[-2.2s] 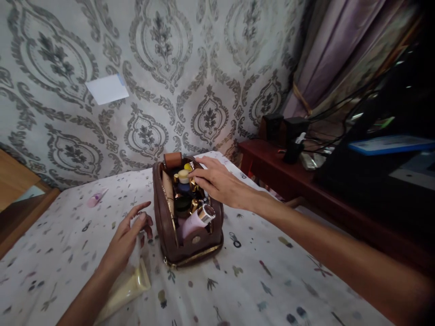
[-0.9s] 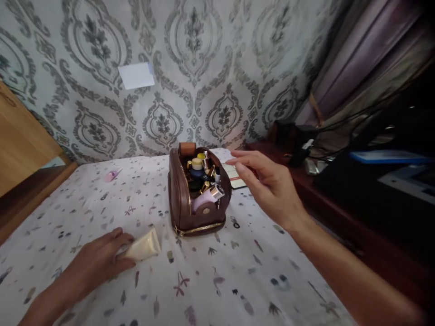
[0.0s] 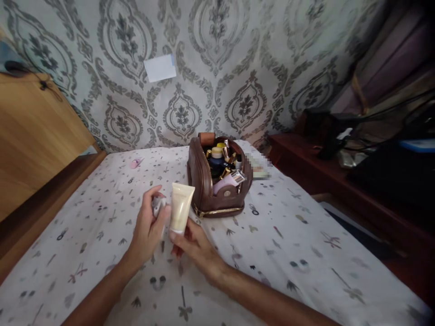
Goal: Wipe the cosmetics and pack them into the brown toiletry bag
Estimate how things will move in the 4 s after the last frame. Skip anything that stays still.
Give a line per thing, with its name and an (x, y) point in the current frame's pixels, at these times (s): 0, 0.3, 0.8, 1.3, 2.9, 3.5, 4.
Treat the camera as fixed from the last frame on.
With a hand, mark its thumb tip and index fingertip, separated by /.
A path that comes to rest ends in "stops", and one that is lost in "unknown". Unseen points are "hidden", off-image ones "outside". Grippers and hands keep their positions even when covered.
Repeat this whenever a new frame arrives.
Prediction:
pale yellow tube with white cap: (180, 208) (172, 232) (165, 222) (168, 215) (169, 212) (174, 214) (173, 223)
white wet wipe: (158, 206) (170, 211) (154, 206) (154, 223) (160, 206) (166, 212) (155, 228)
left hand: (168, 205)/(163, 188) (175, 210)/(176, 193) (154, 191)/(161, 195) (158, 194)/(162, 196) (160, 198)/(168, 195) (178, 215)/(178, 220) (172, 207)/(177, 228)
right hand: (167, 232)/(171, 229) (162, 249)/(168, 243) (170, 232)/(166, 227) (169, 235)/(172, 217) (169, 232)/(167, 216) (182, 216)/(180, 208) (191, 211)/(184, 212)

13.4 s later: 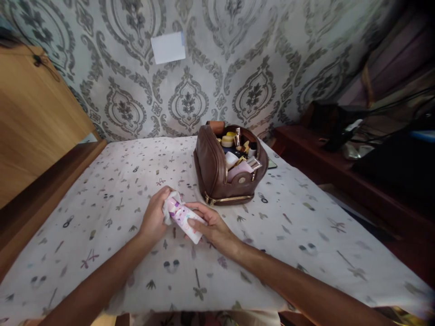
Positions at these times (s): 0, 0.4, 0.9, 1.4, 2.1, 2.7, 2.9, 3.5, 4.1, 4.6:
pink and white cartoon tube: (184, 221) (183, 221) (182, 214) (188, 230) (192, 211) (189, 204) (181, 210) (189, 200) (185, 208) (185, 227)
white wet wipe: (169, 206) (167, 210) (173, 201) (184, 214) (175, 204) (171, 208) (167, 207) (178, 196) (161, 197) (166, 197)
left hand: (171, 189)/(174, 197) (173, 194)/(172, 194) (178, 197)/(186, 200) (186, 202)/(181, 220) (182, 203)/(175, 217) (173, 191)/(176, 198) (166, 186)/(167, 201) (200, 199)/(195, 198) (171, 186)/(172, 186) (174, 189)/(177, 208)
right hand: (187, 219)/(182, 206) (186, 222)/(183, 214) (186, 221)/(184, 210) (187, 221)/(192, 209) (202, 204)/(209, 201) (193, 212)/(200, 209) (181, 227)/(192, 222) (188, 226)/(197, 218) (189, 224)/(193, 217) (186, 248)/(180, 225)

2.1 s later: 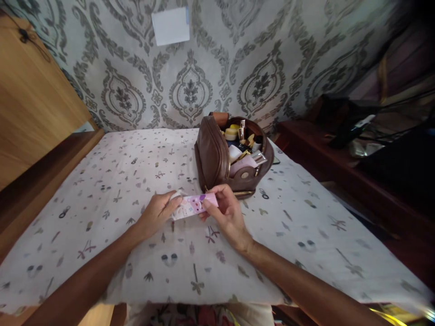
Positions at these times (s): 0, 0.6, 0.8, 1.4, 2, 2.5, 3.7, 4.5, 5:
pink and white cartoon tube: (192, 206) (189, 199) (181, 204) (189, 194) (185, 203) (184, 221) (191, 208) (191, 210) (202, 209)
white wet wipe: (175, 198) (170, 202) (166, 201) (178, 190) (160, 191) (165, 190) hidden (173, 207) (180, 200)
left hand: (181, 197)/(174, 211) (172, 185)/(175, 192) (165, 179)/(166, 194) (200, 194)/(196, 193) (171, 180)/(171, 179) (173, 182)/(176, 202) unknown
right hand: (203, 199)/(210, 196) (193, 207)/(200, 203) (180, 221)/(192, 216) (188, 221)/(197, 213) (188, 219)/(193, 211) (185, 243)/(179, 219) (198, 225)/(185, 219) (193, 224)/(192, 224) (207, 211)/(187, 209)

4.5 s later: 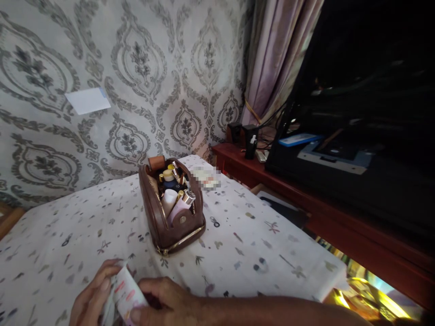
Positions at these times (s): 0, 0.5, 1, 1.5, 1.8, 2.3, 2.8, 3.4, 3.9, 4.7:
pink and white cartoon tube: (129, 296) (139, 291) (141, 295) (135, 285) (132, 287) (131, 276) (128, 269) (123, 287) (127, 289) (131, 269)
white wet wipe: (110, 299) (113, 288) (112, 287) (113, 280) (115, 284) (119, 291) (111, 291) (102, 266) (103, 261) (110, 294)
left hand: (109, 273)/(116, 271) (122, 281)/(121, 249) (115, 268)/(119, 261) (109, 256)/(120, 264) (117, 253)/(123, 276) (137, 276)/(138, 257) (102, 263)/(115, 253) (104, 248)/(114, 255) (114, 259)/(118, 237) (110, 277)/(111, 258)
right hand: (127, 324)/(134, 318) (136, 299)/(126, 295) (132, 304)/(136, 304) (130, 294)/(130, 291) (127, 301)/(123, 285) (129, 315)/(133, 262) (131, 293)/(137, 265) outside/(122, 281) (125, 318)/(123, 282) (130, 300)/(135, 264)

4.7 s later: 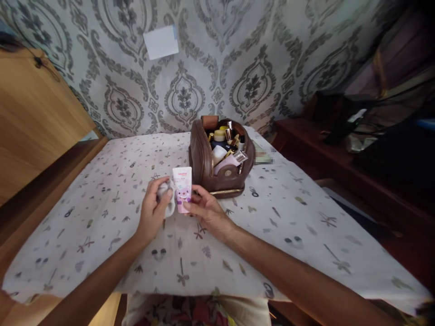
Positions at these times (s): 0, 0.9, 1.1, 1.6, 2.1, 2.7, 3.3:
pink and white cartoon tube: (183, 189) (180, 202) (177, 204) (183, 201) (191, 194) (187, 194) (175, 200)
white wet wipe: (167, 198) (181, 190) (172, 187) (171, 187) (175, 197) (163, 200) (162, 195)
left hand: (169, 188)/(169, 178) (179, 195)/(186, 183) (170, 190)/(176, 178) (177, 187)/(177, 195) (181, 196)/(183, 198) (170, 193)/(168, 194) (157, 183)/(168, 189)
right hand: (182, 204)/(184, 189) (179, 211)/(182, 202) (176, 217)/(177, 202) (171, 227)/(174, 202) (176, 212)/(183, 199) (194, 188)/(195, 191) (175, 213)/(187, 219)

